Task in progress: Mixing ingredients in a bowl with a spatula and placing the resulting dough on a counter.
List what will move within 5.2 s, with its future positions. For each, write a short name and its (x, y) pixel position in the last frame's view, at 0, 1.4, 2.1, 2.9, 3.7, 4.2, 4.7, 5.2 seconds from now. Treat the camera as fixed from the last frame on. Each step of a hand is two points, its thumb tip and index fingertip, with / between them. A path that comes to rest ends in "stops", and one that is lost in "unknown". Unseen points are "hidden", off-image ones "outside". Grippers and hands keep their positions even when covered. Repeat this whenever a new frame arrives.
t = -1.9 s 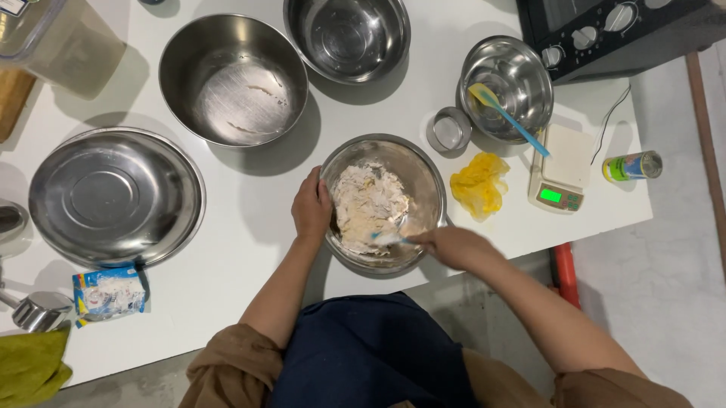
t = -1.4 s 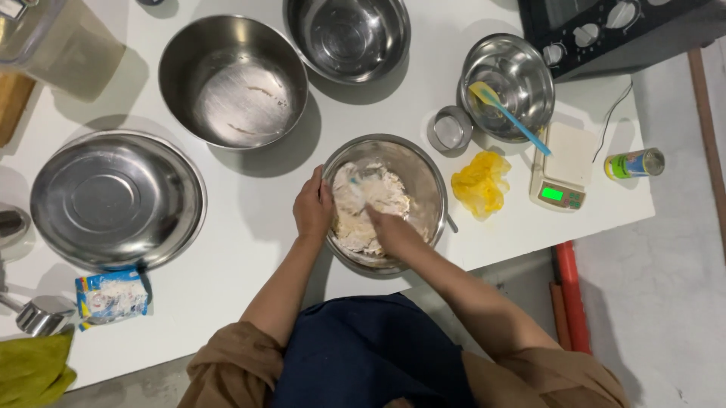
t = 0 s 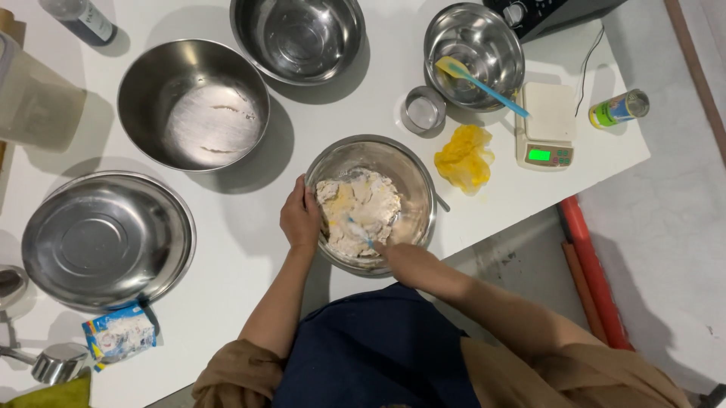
blue spatula with white head: (372, 241) (387, 211) (356, 190) (356, 189) (387, 148) (411, 232) (402, 182) (408, 177)
left hand: (308, 189)/(303, 175) (310, 191)/(304, 171) (304, 190)/(297, 170) (303, 190)/(298, 172) (307, 191)/(302, 171) (304, 188)/(300, 172) (311, 188)/(309, 169) (315, 189)/(318, 166)
right hand: (398, 257)/(381, 239) (407, 225)/(381, 213) (385, 206)/(362, 188) (389, 194)/(360, 183) (396, 155)/(378, 150) (428, 233)/(413, 230) (422, 192)/(409, 189) (435, 188)/(408, 180)

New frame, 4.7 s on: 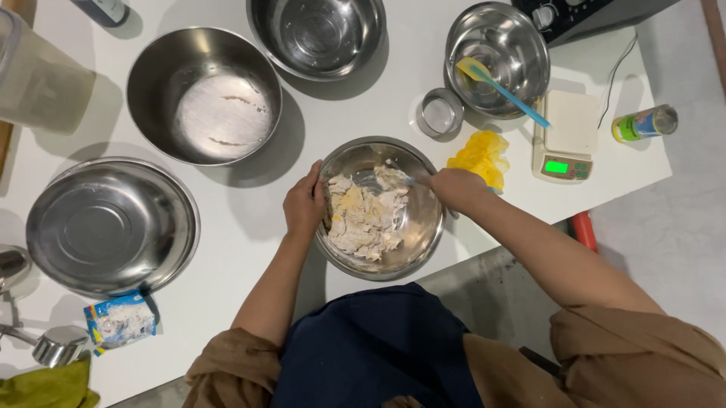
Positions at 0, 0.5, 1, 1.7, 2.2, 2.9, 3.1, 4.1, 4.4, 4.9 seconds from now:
blue spatula with white head: (413, 180) (420, 175) (428, 198) (393, 166) (418, 173) (408, 171) (426, 206) (384, 266) (355, 259) (355, 228)
left hand: (320, 180)/(319, 160) (324, 181)/(328, 158) (326, 179)/(328, 158) (326, 180)/(330, 158) (328, 179)/(331, 160) (329, 178)/(332, 160) (328, 180)/(331, 161) (326, 182)/(326, 168) (316, 183)/(316, 169) (306, 181)/(304, 165)
right hand: (432, 192)/(419, 187) (446, 188)/(419, 178) (448, 208)/(428, 206) (422, 175)/(393, 166) (430, 179)/(419, 178) (421, 175)/(412, 173) (439, 200)/(432, 203) (395, 269)/(383, 265) (357, 259)/(349, 253) (355, 235)/(350, 233)

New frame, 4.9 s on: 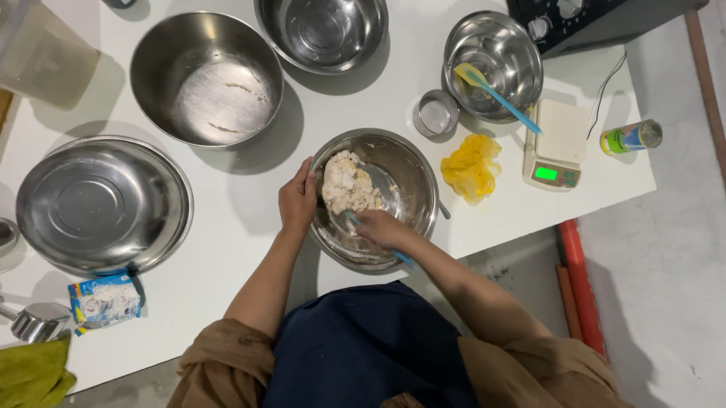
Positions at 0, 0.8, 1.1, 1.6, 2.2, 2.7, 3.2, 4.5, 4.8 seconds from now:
blue spatula with white head: (356, 222) (411, 204) (383, 194) (386, 231) (349, 208) (412, 225) (352, 213) (363, 224) (407, 195)
steel mixing bowl with dough: (372, 199) (369, 198) (370, 194) (373, 199) (373, 194) (372, 189) (372, 188) stops
right hand: (357, 229)/(351, 227) (420, 214)/(411, 194) (396, 219)/(383, 185) (402, 241)/(385, 225) (355, 216)/(345, 200) (422, 229)/(414, 226) (358, 222)/(354, 219) (386, 247)/(371, 218) (420, 202)/(410, 193)

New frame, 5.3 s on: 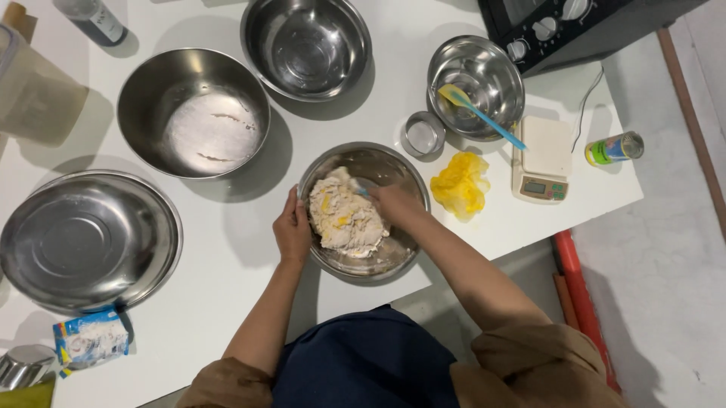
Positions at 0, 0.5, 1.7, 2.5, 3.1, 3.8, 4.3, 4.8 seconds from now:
blue spatula with white head: (365, 190) (402, 209) (314, 235) (330, 249) (319, 240) (320, 230) (326, 231) (327, 237)
blue spatula with yellow head: (483, 117) (483, 117) (480, 106) (421, 227) (373, 223) (373, 221) (426, 240) (388, 236)
left hand: (300, 202)/(295, 184) (306, 186)/(303, 168) (311, 262)/(306, 260) (326, 262)/(338, 257) (306, 265)/(320, 260) (308, 253)/(309, 237) (309, 260)/(314, 236) (307, 267)/(317, 246)
right hand: (374, 201)/(368, 197) (408, 219)/(406, 206) (488, 140)/(493, 125) (421, 232)/(407, 210) (385, 240)/(365, 218) (386, 235)/(374, 220) (437, 247)/(425, 239) (394, 252)/(391, 253)

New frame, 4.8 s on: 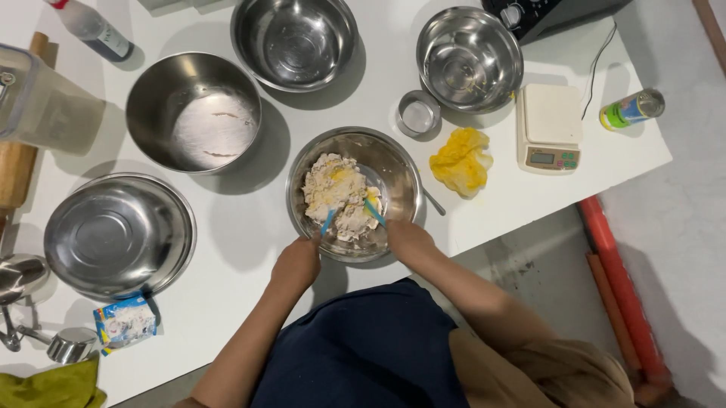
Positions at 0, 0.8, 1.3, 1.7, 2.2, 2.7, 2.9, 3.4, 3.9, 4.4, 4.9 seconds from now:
blue spatula with white head: (328, 222) (340, 226) (331, 220) (316, 217) (316, 223) (317, 222) (308, 223) (315, 220) (307, 223) stops
blue spatula with yellow head: (378, 214) (385, 221) (381, 210) (351, 216) (360, 197) (360, 198) (366, 196) (352, 216) (343, 220) (369, 186) (346, 206)
left hand: (309, 251)/(319, 232) (320, 252)/(329, 231) (318, 245)/(322, 227) (304, 244)/(306, 223) (303, 250)/(300, 242) (304, 252)/(301, 243) (291, 256)/(294, 251) (303, 247)/(313, 247) (293, 251)/(304, 252) (291, 251)/(286, 239) (296, 249)/(293, 241)
right hand: (395, 234)/(393, 236) (398, 236)/(390, 219) (412, 243)/(400, 218) (385, 245)/(366, 220) (386, 219)/(373, 199) (391, 221)/(376, 202) (392, 212)/(382, 200) (387, 244)/(368, 219) (377, 241)/(355, 218) (393, 213)/(378, 190) (382, 234)/(357, 209)

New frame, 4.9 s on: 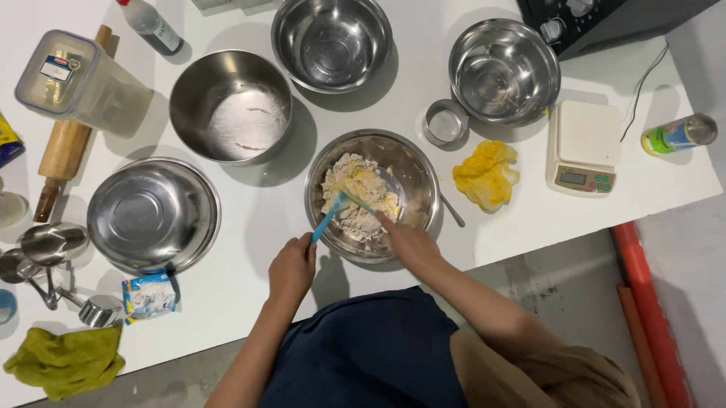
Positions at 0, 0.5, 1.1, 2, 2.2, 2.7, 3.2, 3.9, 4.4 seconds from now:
blue spatula with white head: (328, 218) (329, 224) (317, 214) (336, 210) (344, 222) (331, 217) (333, 215) (329, 223) (341, 233)
blue spatula with yellow head: (366, 207) (361, 220) (378, 205) (384, 213) (383, 215) (382, 212) (392, 216) (400, 207) (395, 233)
left hand: (313, 245)/(311, 237) (316, 250)/(314, 242) (299, 253)/(298, 238) (315, 249)/(314, 229) (319, 269)/(321, 242) (310, 263)/(309, 240) (312, 249)/(313, 229) (313, 257)/(319, 251) (322, 253)/(330, 264)
right hand: (400, 238)/(377, 212) (391, 241)/(373, 220) (402, 226)/(388, 208) (405, 236)/(395, 219) (400, 230)/(390, 216) (402, 231)/(392, 217) (416, 238)/(405, 219) (415, 226)/(408, 209) (413, 249)/(405, 228)

